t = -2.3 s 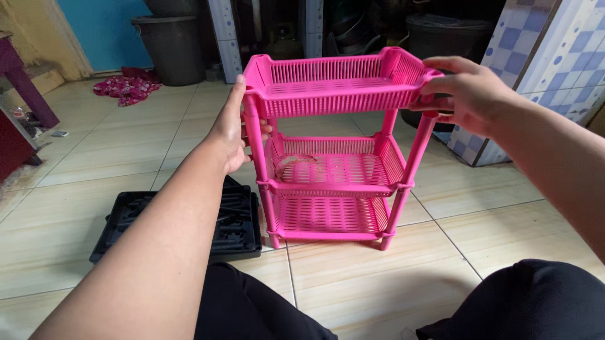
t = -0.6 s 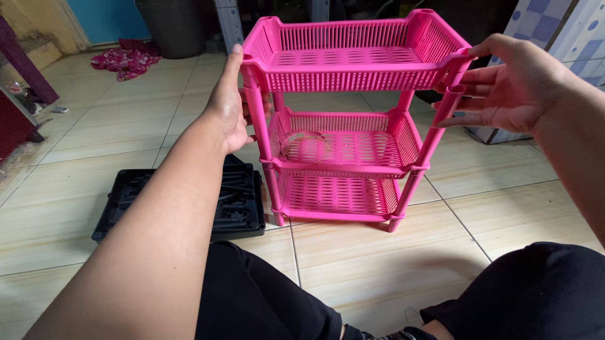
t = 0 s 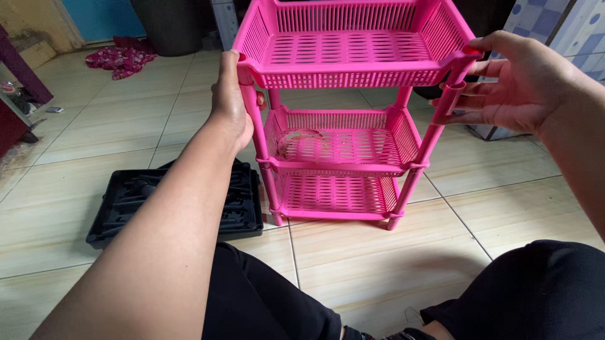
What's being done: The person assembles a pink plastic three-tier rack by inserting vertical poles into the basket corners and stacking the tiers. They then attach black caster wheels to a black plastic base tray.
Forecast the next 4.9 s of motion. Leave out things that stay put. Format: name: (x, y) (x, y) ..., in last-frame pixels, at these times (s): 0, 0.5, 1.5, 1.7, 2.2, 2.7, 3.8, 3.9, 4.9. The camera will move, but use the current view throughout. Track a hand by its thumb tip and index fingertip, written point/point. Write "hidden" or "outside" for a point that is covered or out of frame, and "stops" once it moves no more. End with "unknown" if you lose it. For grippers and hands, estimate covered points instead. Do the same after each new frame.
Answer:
left hand: (235, 51)/(257, 74) (231, 49)/(254, 74) (227, 46)/(260, 83) (226, 44)/(257, 80) (231, 48)/(256, 78) (229, 50)/(249, 77) (232, 58)/(256, 88) (233, 58)/(256, 87) (250, 51)/(265, 87)
right hand: (470, 42)/(455, 66) (470, 37)/(454, 58) (491, 35)/(417, 85) (483, 40)/(422, 92) (476, 49)/(421, 95) (463, 61)/(423, 90) (457, 58)/(424, 92) (455, 61)/(424, 88) (456, 59)/(429, 85)

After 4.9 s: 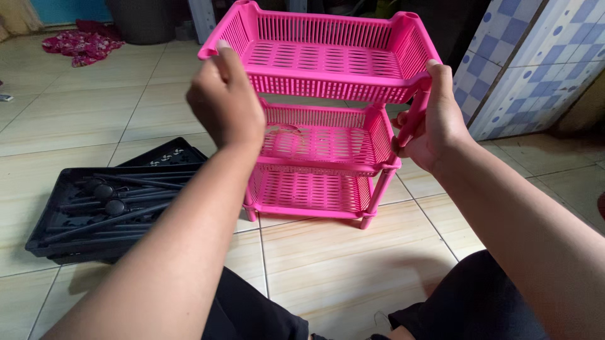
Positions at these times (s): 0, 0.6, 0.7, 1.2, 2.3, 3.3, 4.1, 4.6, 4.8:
left hand: (222, 44)/(240, 84) (260, 52)/(259, 84) (266, 52)/(266, 88) (290, 57)/(278, 83) (372, 33)/(351, 42) (356, 92)/(357, 82) (373, 77)/(364, 59) (383, 65)/(368, 88) (379, 65)/(369, 83)
right hand: (431, 65)/(405, 88) (424, 65)/(397, 86) (426, 62)/(396, 85) (418, 62)/(386, 81) (357, 142)/(342, 121) (425, 123)/(414, 125) (394, 75)/(357, 97) (402, 45)/(341, 106) (392, 40)/(341, 86)

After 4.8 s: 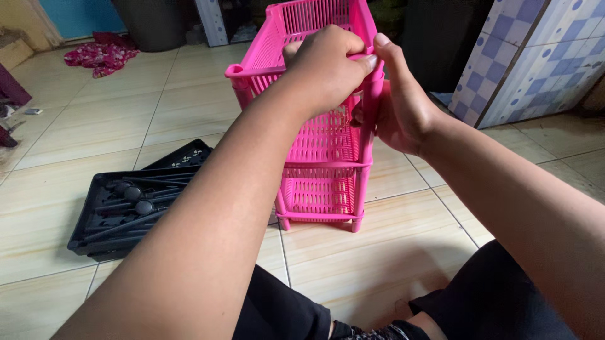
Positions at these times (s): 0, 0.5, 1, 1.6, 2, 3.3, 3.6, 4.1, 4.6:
pink three-tier plastic rack: (319, 132) (318, 136) (313, 134) (335, 121) (338, 122) (329, 131) stops
left hand: (374, 60)/(365, 78) (377, 98)/(366, 81) (358, 94)/(346, 75) (268, 82)/(283, 61) (325, 69)/(325, 49) (407, 55)/(403, 47) (404, 61)/(402, 56) (397, 81)/(401, 72) (201, 14)/(195, 40)
right hand: (384, 35)/(339, 83) (378, 47)/(345, 72) (368, 67)/(329, 89) (360, 112)/(345, 130) (417, 102)/(433, 82) (431, 77)/(387, 85) (465, 46)/(372, 87) (422, 61)/(390, 82) (457, 47)/(399, 94)

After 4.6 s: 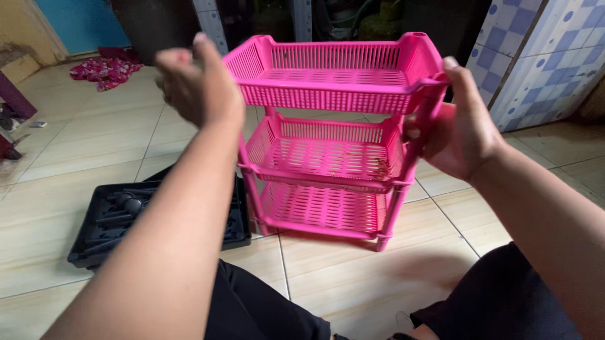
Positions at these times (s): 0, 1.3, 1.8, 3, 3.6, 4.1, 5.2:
pink three-tier plastic rack: (329, 146) (334, 149) (331, 122) (352, 107) stops
left hand: (204, 34)/(198, 57) (266, 184)/(261, 187) (270, 141)/(267, 147) (265, 162)/(252, 158) (186, 191)/(177, 186) (93, 232)/(80, 222) (81, 249)/(79, 244)
right hand: (452, 63)/(397, 106) (413, 183)/(409, 164) (402, 143)/(403, 130) (410, 134)/(428, 121) (306, 186)/(305, 183) (245, 215)/(251, 217) (248, 226)/(252, 227)

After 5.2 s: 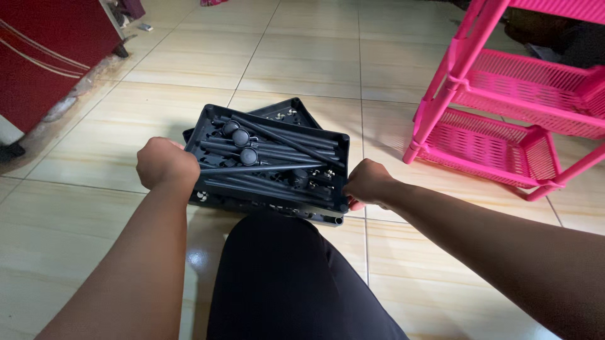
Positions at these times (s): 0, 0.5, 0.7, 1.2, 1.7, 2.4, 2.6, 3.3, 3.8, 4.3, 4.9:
black tray holding poles and wheels: (267, 161) (348, 149) (402, 160) (476, 213) (483, 217) (494, 201) (497, 200) (516, 204) stops
black perforated base tray: (260, 203) (260, 203) (260, 203) (260, 203) (260, 203) (260, 203) (260, 203) (260, 203) (260, 203) (278, 188) (407, 215)
left hand: (183, 160)/(182, 154) (251, 142)/(251, 137) (297, 154)/(297, 148) (364, 199)/(361, 193) (375, 208)/(374, 202) (384, 190)/(386, 190) (386, 187)/(387, 188) (302, 151)/(303, 147) (182, 174)/(165, 169) (192, 181)/(192, 178) (307, 184)/(301, 180)
right hand: (345, 192)/(347, 194) (423, 182)/(426, 188) (474, 192)/(477, 198) (546, 255)/(546, 267) (545, 261)/(534, 267) (548, 241)/(538, 248) (549, 238)/(540, 241) (475, 224)/(483, 209) (342, 221)/(356, 233) (347, 233)/(349, 235) (484, 267)/(489, 271)

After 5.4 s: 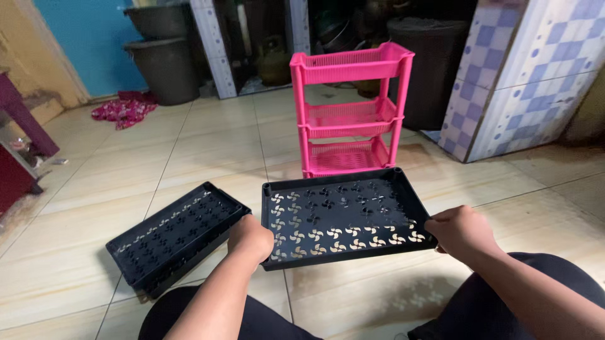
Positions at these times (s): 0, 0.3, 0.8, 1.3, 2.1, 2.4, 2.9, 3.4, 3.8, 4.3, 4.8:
black perforated base tray: (344, 216) (346, 234) (346, 281) (348, 279) (349, 294) (348, 295) (354, 233) (327, 230) (319, 235) stops
black caster wheel: hidden hidden hidden hidden hidden (393, 225) (443, 211) (384, 181) (359, 206) (344, 221) (338, 227)
left hand: (260, 235)/(258, 233) (262, 245)/(259, 242) (269, 288)/(267, 284) (279, 291)/(265, 280) (382, 337)/(376, 315) (377, 327)/(380, 321) (376, 255)/(377, 243) (345, 184)/(351, 203) (309, 190)/(320, 205) (299, 201)/(309, 213) (290, 204)/(300, 219)
right hand: (429, 227)/(428, 233) (435, 251)/(437, 253) (436, 300)/(445, 298) (406, 251)/(421, 254) (388, 224)/(401, 212) (392, 222)/(394, 215) (442, 201)/(440, 205) (384, 179)/(374, 183) (361, 209)/(352, 201) (345, 227)/(336, 214) (341, 242)/(338, 217)

